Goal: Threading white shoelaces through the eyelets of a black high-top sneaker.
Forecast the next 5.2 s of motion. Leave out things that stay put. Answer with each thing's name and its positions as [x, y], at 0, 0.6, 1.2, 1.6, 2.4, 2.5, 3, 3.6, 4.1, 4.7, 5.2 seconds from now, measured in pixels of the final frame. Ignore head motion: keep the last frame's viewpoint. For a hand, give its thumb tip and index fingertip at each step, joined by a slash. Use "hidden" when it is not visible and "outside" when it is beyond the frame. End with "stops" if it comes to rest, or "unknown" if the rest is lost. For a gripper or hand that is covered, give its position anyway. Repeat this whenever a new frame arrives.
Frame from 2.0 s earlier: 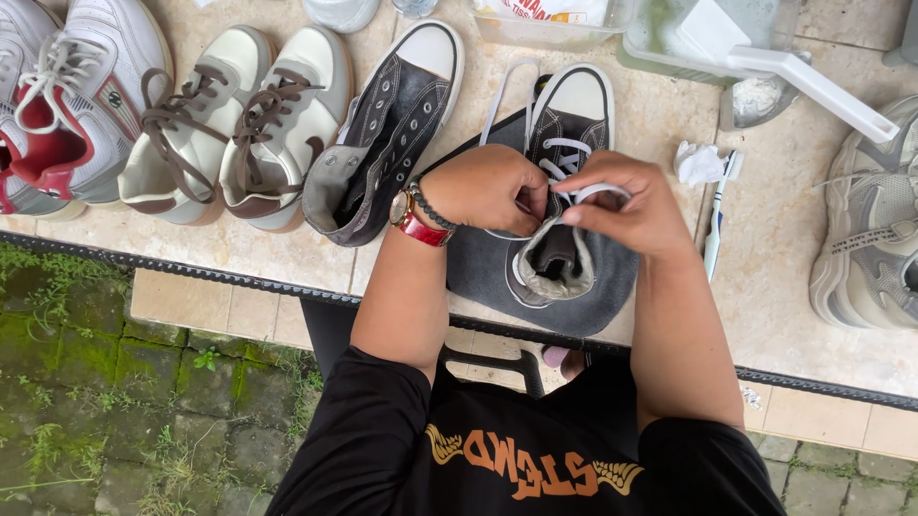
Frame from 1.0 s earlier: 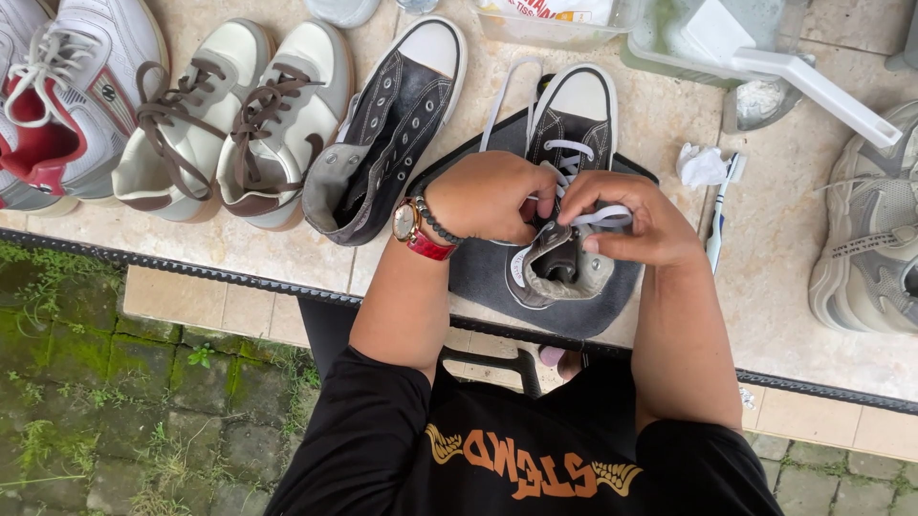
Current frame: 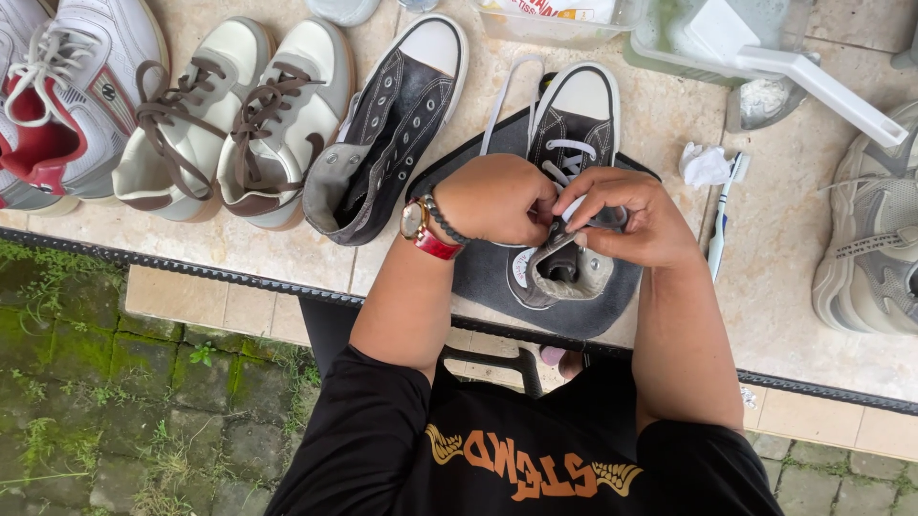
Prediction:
black high-top sneaker: [567, 185] [565, 186] [567, 189] [570, 191] [563, 190] [560, 188] [566, 189] [568, 187] [575, 198] [585, 196] [580, 192]
white shoelace: [564, 171] [562, 174] [562, 182] [564, 180] [548, 178] [548, 179] [554, 182] [553, 179] [570, 191] [588, 176] [582, 181]
left hand: [540, 234]/[543, 230] [531, 202]/[534, 212] [525, 168]/[529, 189] [545, 142]/[549, 167] [487, 96]/[506, 108] [505, 105]/[513, 120] [500, 98]/[508, 102] [486, 82]/[496, 87] [570, 233]/[570, 210] [576, 219]/[566, 219] [547, 218]/[555, 197]
right hand: [568, 238]/[569, 233] [571, 241]/[568, 233] [594, 199]/[594, 184] [587, 199]/[591, 185] [590, 231]/[575, 220] [586, 229]/[555, 234] [610, 232]/[600, 248] [588, 231]/[588, 244] [590, 206]/[588, 216] [608, 205]/[598, 219] [582, 230]/[597, 218]

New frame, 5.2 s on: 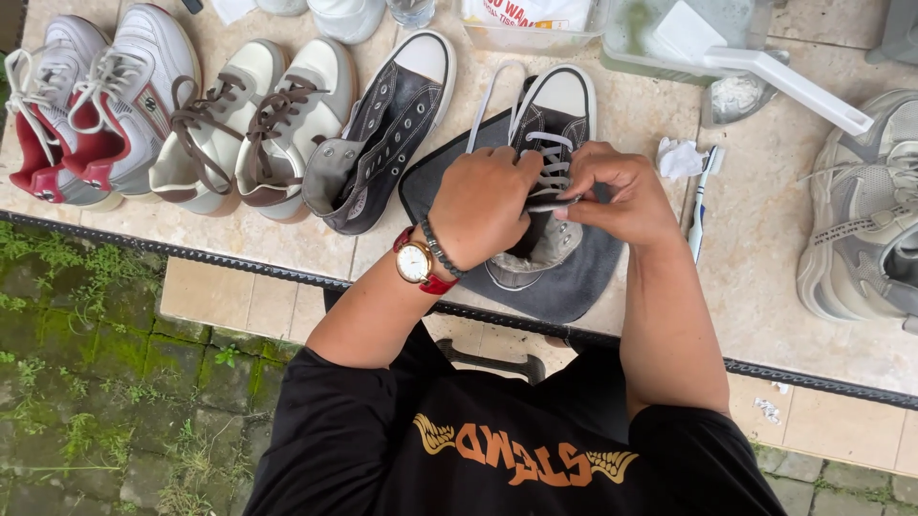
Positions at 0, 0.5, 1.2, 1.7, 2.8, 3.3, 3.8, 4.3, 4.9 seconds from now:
white shoelace: [551, 169] [550, 165] [538, 166] [525, 154] [537, 152] [565, 152] [562, 145] [562, 144] [569, 147]
left hand: [521, 204]/[525, 184] [529, 203]/[533, 196] [507, 203]/[501, 198] [521, 142]/[505, 143] [547, 123]/[549, 110] [558, 165]/[551, 145] [552, 137]/[553, 131] [556, 147]/[556, 125] [569, 152]/[546, 154]
right hand: [554, 215]/[567, 203] [559, 235]/[567, 232] [562, 230]/[565, 230] [575, 215]/[574, 222] [535, 176]/[532, 171] [580, 140]/[577, 135] [603, 145]/[606, 141] [597, 144]/[605, 140] [609, 147]/[611, 142]

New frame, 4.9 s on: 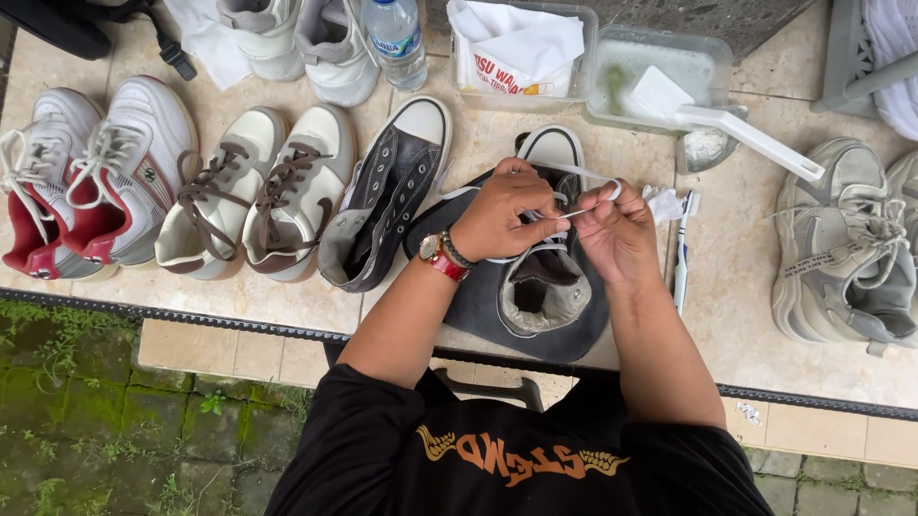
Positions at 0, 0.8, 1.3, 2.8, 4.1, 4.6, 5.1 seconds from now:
white shoelace: [567, 209] [558, 207] [558, 207] [556, 216] [533, 226] [537, 226] [533, 219]
left hand: [571, 220]/[548, 221] [554, 211]/[541, 214] [556, 200]/[550, 209] [575, 216]/[570, 204] [544, 278]/[550, 281] [553, 245]/[556, 249] [554, 239]/[541, 242]
right hand: [600, 206]/[602, 201] [624, 193]/[626, 193] [594, 197]/[605, 172] [570, 207]/[575, 198] [569, 263]/[567, 266] stops

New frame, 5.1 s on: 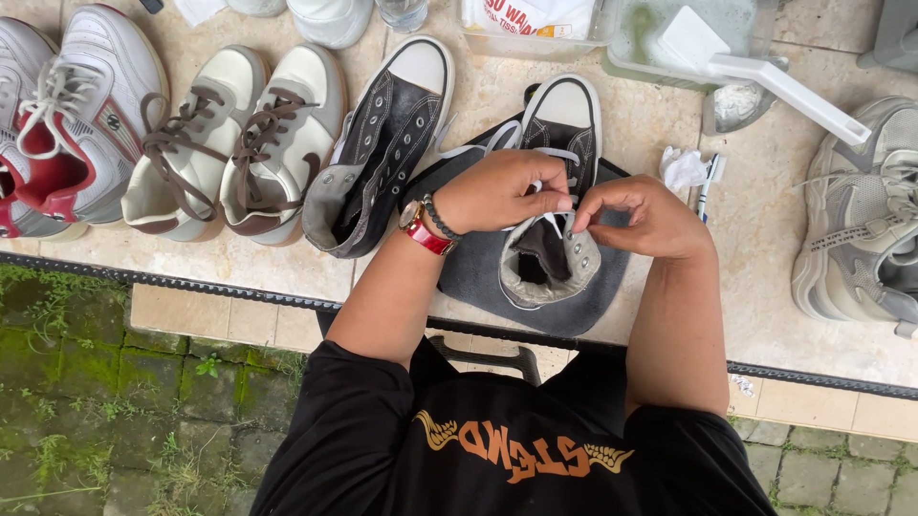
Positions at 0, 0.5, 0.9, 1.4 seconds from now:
left hand: [570, 201]/[556, 204] [553, 215]/[544, 211] [553, 228]/[545, 221] [550, 234]/[547, 227]

